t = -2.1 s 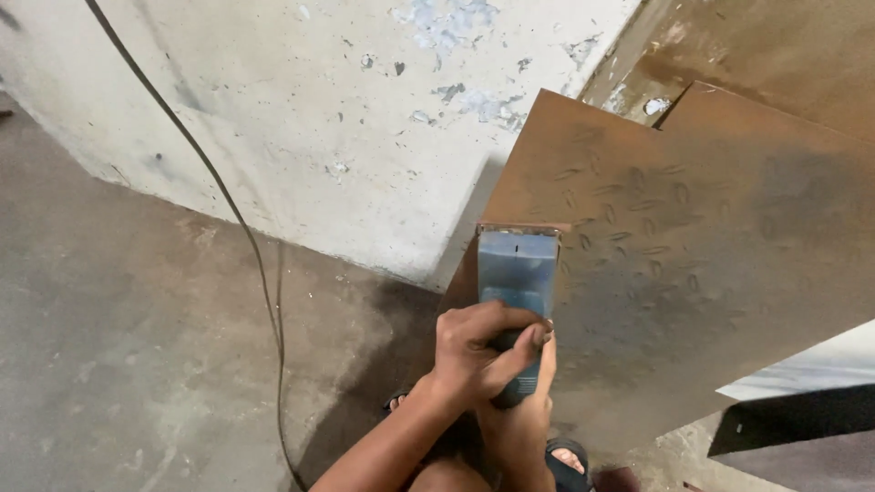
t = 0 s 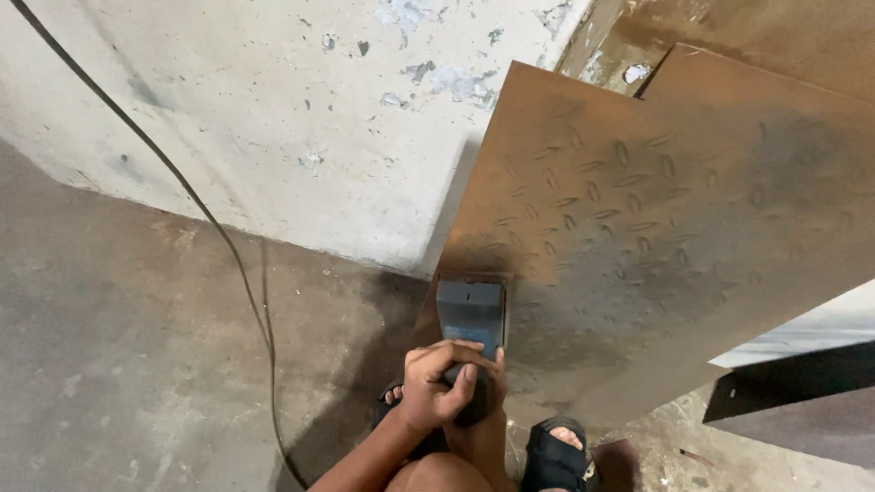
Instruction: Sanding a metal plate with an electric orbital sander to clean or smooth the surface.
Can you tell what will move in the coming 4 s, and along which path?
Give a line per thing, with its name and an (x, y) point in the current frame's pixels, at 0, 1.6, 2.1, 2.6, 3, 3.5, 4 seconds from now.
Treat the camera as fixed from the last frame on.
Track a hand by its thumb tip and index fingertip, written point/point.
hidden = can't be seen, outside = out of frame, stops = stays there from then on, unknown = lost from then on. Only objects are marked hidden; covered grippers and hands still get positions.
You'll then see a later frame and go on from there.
blue-grey electric orbital sander: (469, 347) (495, 339) (463, 354) (473, 348) (518, 330) (528, 338) (530, 339)
left hand: (473, 364)/(486, 366) (510, 364)/(524, 371) (458, 362)/(479, 374) (478, 358)/(493, 368) (558, 367)/(555, 367) (580, 392)/(573, 375) (595, 404)/(592, 386)

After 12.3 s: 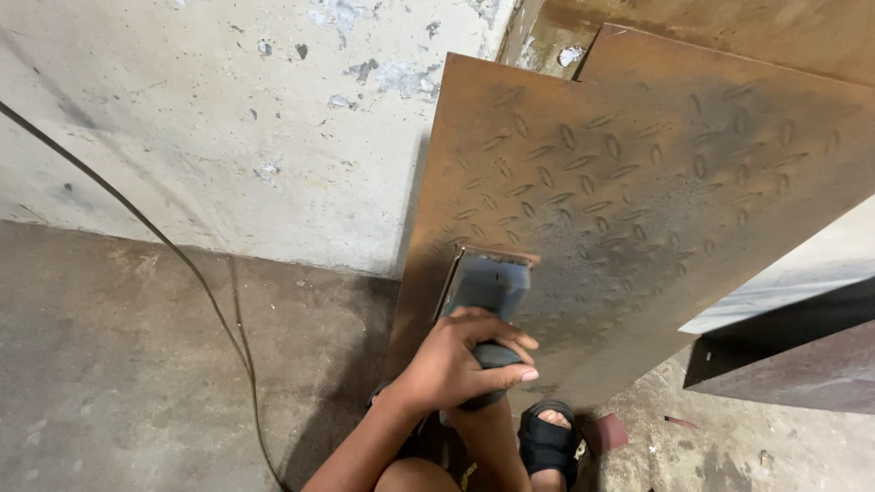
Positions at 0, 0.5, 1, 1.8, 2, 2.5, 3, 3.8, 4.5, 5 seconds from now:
blue-grey electric orbital sander: (484, 324) (473, 324) (465, 328) (483, 323) (467, 321) (485, 322) (496, 325) (502, 345) (520, 347) (521, 347)
left hand: (534, 370)/(532, 347) (518, 369)/(513, 348) (506, 363)/(503, 351) (526, 368)/(521, 349) (503, 351)/(498, 342) (534, 372)/(525, 349) (544, 381)/(538, 354) (561, 407)/(555, 382) (586, 414)/(578, 390) (587, 412)/(580, 391)

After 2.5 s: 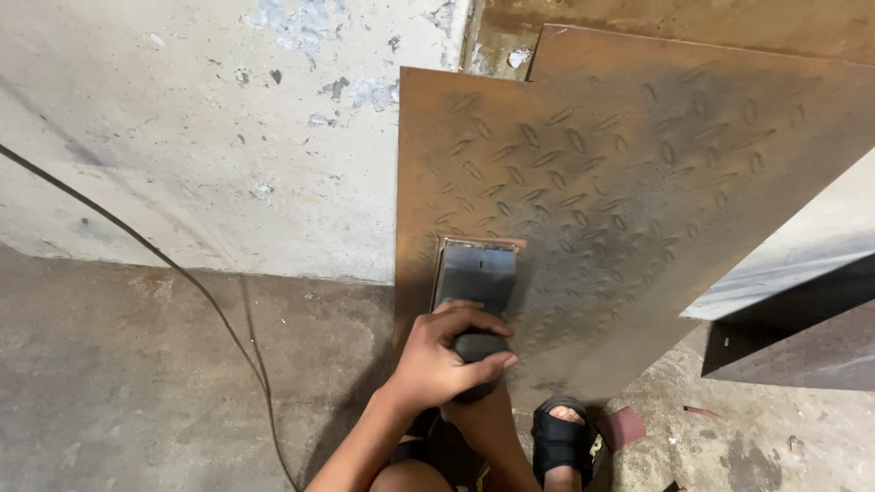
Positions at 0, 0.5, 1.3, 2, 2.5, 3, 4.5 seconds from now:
blue-grey electric orbital sander: (473, 314) (485, 317) (494, 336) (511, 337) (512, 337) (494, 335) (467, 329)
left hand: (512, 358)/(504, 336) (525, 366)/(518, 340) (544, 390)/(539, 367) (567, 395)/(562, 373) (569, 393)/(563, 374) (548, 388)/(541, 368) (507, 373)/(500, 355)
right hand: (452, 412)/(463, 373) (446, 423)/(457, 383) (463, 397)/(482, 355) (473, 397)/(500, 351) (476, 393)/(498, 348) (463, 392)/(467, 362) (434, 382)/(466, 332)

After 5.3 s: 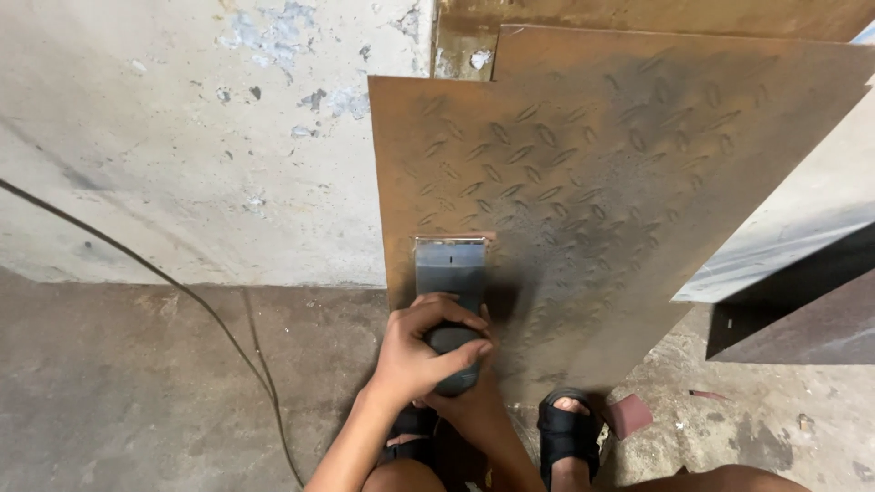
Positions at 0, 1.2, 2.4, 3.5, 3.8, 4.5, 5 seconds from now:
blue-grey electric orbital sander: (450, 312) (430, 264) (462, 273) (457, 317) (450, 292) (413, 254) (421, 318)
left hand: (488, 342)/(479, 331) (472, 287)/(463, 269) (513, 300)/(504, 292) (497, 350)/(493, 342) (497, 325)/(487, 317) (451, 271)/(447, 265) (450, 339)/(441, 335)
right hand: (413, 391)/(481, 314) (395, 350)/(476, 265) (426, 358)/(493, 287) (421, 387)/(480, 330) (417, 368)/(470, 301) (366, 343)/(444, 253) (390, 389)/(455, 314)

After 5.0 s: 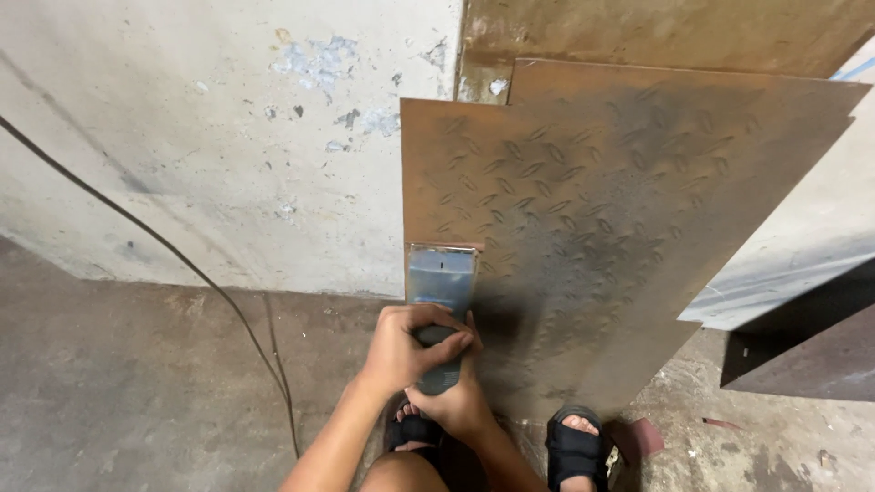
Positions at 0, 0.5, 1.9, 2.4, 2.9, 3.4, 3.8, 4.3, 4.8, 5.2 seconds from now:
blue-grey electric orbital sander: (440, 316) (438, 275) (465, 325) (477, 272) (451, 223) (434, 299) (438, 325) (436, 296) (441, 249) (438, 215)
left hand: (467, 334)/(458, 330) (475, 292)/(472, 290) (498, 346)/(494, 347) (517, 289)/(511, 290) (491, 226)/(489, 232) (461, 305)/(460, 320) (450, 331)/(458, 348) (447, 295)/(449, 315) (461, 231)/(459, 263) (462, 179)/(463, 221)
right hand: (407, 383)/(471, 316) (402, 349)/(474, 280) (428, 389)/(473, 334) (426, 350)/(469, 313) (386, 315)/(439, 280) (394, 370)/(452, 316) (410, 395)/(449, 345) (407, 365)/(464, 302) (399, 331)/(476, 249) (388, 310)/(463, 244)

